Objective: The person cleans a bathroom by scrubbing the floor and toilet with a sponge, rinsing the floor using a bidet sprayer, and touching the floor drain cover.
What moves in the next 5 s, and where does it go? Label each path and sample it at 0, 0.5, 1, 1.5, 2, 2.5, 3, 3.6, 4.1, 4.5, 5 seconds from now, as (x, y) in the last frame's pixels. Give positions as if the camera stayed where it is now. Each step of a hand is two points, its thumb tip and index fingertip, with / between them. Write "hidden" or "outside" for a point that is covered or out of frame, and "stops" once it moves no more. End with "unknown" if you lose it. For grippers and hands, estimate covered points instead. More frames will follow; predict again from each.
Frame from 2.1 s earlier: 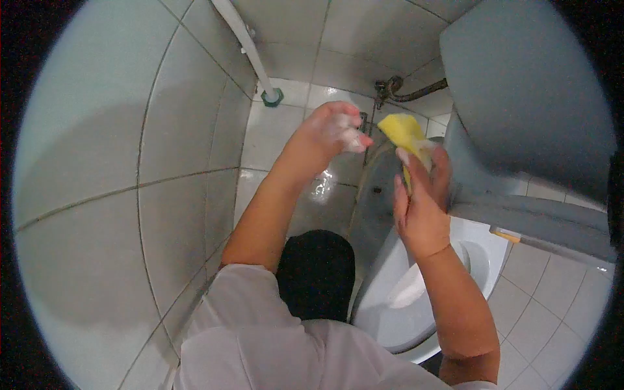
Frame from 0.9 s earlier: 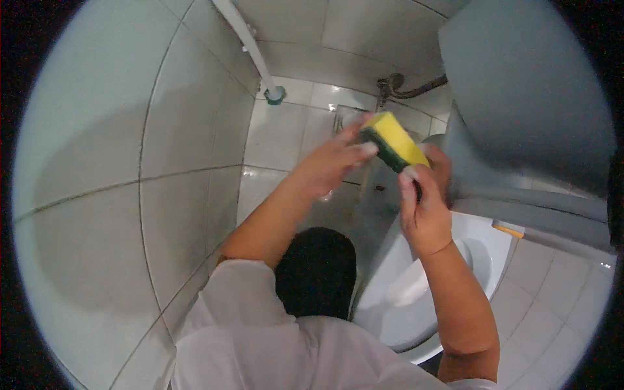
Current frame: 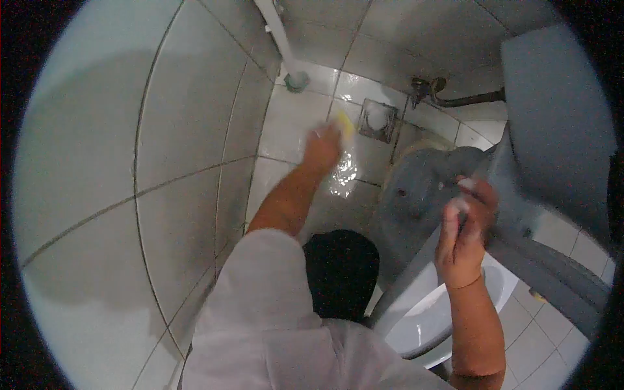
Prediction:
yellow and green sponge: (341, 127) (376, 120) (380, 121) (405, 111) (419, 132) (323, 121) (323, 145) (274, 179) (360, 215) (362, 208) (276, 201)
left hand: (331, 144)/(338, 129) (365, 122)/(372, 111) (377, 128)/(377, 115) (401, 120)/(405, 110) (412, 134)/(414, 127) (322, 132)/(320, 126) (317, 154)/(313, 145) (288, 187)/(279, 179) (350, 213)/(357, 202) (349, 201)/(358, 190) (269, 206)/(268, 199)
right hand: (450, 205)/(453, 198) (441, 211)/(447, 205) (442, 208)/(448, 203) (433, 212)/(440, 205) (449, 205)/(451, 204) (445, 203)/(446, 197) (448, 205)/(448, 200) (451, 193)/(453, 188) (445, 188)/(450, 179) (442, 207)/(446, 200) (398, 248)/(405, 233)

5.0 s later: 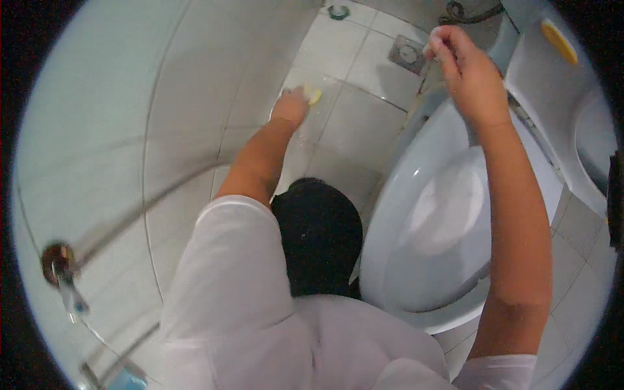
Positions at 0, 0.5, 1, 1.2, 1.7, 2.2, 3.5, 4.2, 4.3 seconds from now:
yellow and green sponge: (310, 95) (284, 154) (332, 198) (305, 127) (281, 151) (309, 154) (268, 32) (520, 267) (522, 261)
left hand: (302, 97)/(302, 93) (279, 164)/(279, 158) (321, 204)/(325, 196) (308, 141)/(304, 131) (292, 162)/(280, 156) (314, 169)/(309, 159) (274, 24)/(271, 17) (520, 267)/(526, 267) (521, 260)/(527, 262)
right hand: (437, 40)/(441, 38) (418, 98)/(421, 87) (424, 98)/(428, 90) (425, 98)/(428, 93) (430, 95)/(432, 91) (428, 96)/(430, 91) (517, 341)/(520, 335) (390, 364)/(387, 367) (371, 366)/(368, 369)

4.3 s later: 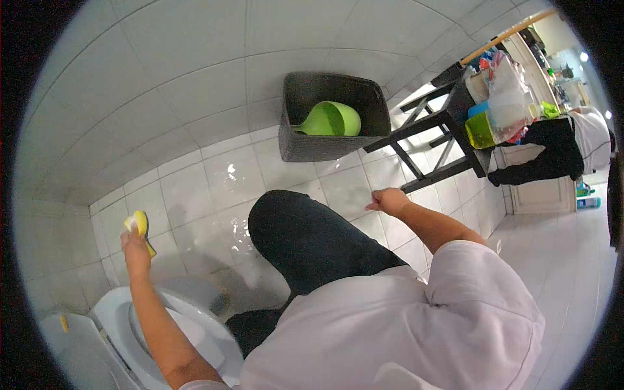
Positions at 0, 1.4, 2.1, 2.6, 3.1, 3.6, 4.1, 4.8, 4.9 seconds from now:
yellow and green sponge: (139, 229) (163, 244) (157, 228) (183, 166) (210, 170) (164, 193) (147, 195) (179, 198) (206, 184)
left hand: (140, 236)/(134, 221) (158, 245)/(156, 232) (157, 235)/(148, 221) (130, 243)/(119, 232) (120, 276)/(126, 282) (115, 282)/(123, 288) (114, 281)/(122, 286) stops
right hand: (369, 207)/(378, 200) (480, 94)/(478, 93) (371, 45)/(368, 29) (177, 164)/(170, 144) (214, 173)/(208, 161) (166, 192)/(161, 190) (151, 198)/(146, 194) (185, 201)/(181, 197) (209, 194)/(204, 189)

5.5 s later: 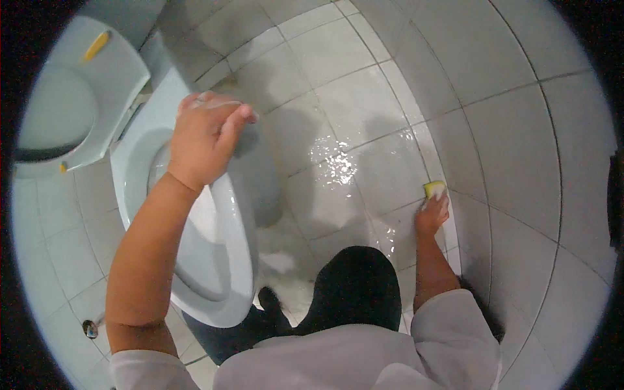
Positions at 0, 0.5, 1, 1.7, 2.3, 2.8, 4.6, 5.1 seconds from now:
yellow and green sponge: (435, 190) (348, 163) (301, 123) (409, 171) (478, 246) outside (342, 32) (340, 107)
left hand: (246, 106)/(244, 116) (243, 109)/(239, 117) (241, 108)/(239, 118) (245, 109)/(241, 113) (209, 136)/(228, 105) (186, 148)/(215, 130) (198, 130)/(213, 125) (207, 151)/(213, 142)
right hand: (423, 199)/(430, 190) (361, 168)/(352, 156) (312, 127)/(307, 117) (406, 168)/(415, 161) (496, 233)/(487, 222) outside (351, 38)/(346, 31) (345, 108)/(345, 106)

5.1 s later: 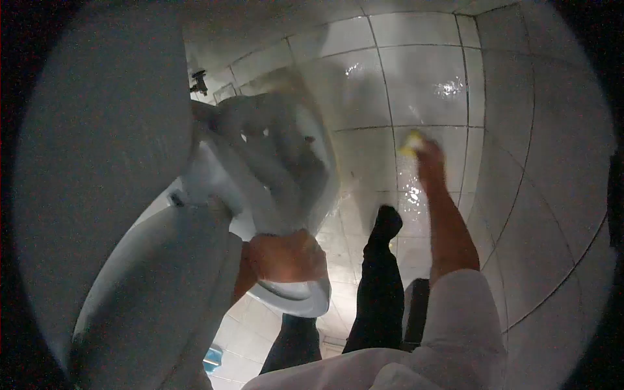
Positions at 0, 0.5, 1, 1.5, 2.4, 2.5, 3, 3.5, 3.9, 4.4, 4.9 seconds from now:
yellow and green sponge: (412, 143) (425, 158) (426, 284) (416, 276) (420, 216) (429, 233) (348, 214) (385, 214) (408, 288) (375, 341) (372, 341)
left hand: (306, 254)/(309, 245) (304, 265)/(308, 261) (319, 262)/(337, 247) (309, 258)/(342, 240) (319, 281)/(356, 259) (326, 313)/(350, 295) (338, 297)/(352, 292) (335, 297)/(350, 296) (328, 299)/(344, 298) (365, 337)/(377, 325) (374, 347)/(382, 333)
right hand: (417, 150)/(418, 142) (427, 166)/(429, 154) (426, 284)/(433, 280) (419, 272)/(422, 272) (415, 225)/(421, 216) (426, 236)/(431, 229) (351, 221)/(353, 211) (389, 221)/(387, 212) (411, 288)/(420, 282) (373, 342)/(388, 340) (405, 336)/(410, 332)

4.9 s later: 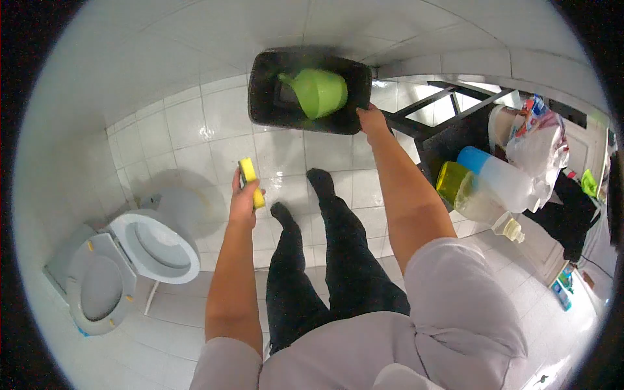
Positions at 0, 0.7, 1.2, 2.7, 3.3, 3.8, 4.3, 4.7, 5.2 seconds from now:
yellow and green sponge: (251, 182) (229, 210) (303, 193) (327, 175) (371, 93) (256, 92) (253, 128) (225, 187) (252, 189)
dark woven bin holding a green dipper: (311, 90) (346, 198) (426, 228) (485, 177) (485, 177) hidden hidden hidden hidden
left hand: (258, 179)/(240, 166) (237, 209)/(222, 189) (317, 196)/(298, 170) (237, 235)/(224, 228) (200, 248)/(181, 247) (194, 248)/(177, 250) stops
right hand: (353, 106)/(359, 98) (384, 245)/(393, 230) (427, 264)/(430, 260) (320, 173)/(330, 156) (366, 98)/(366, 83) (253, 95)/(251, 86) (263, 129)/(255, 128) (225, 182)/(221, 185) (253, 185)/(249, 188)

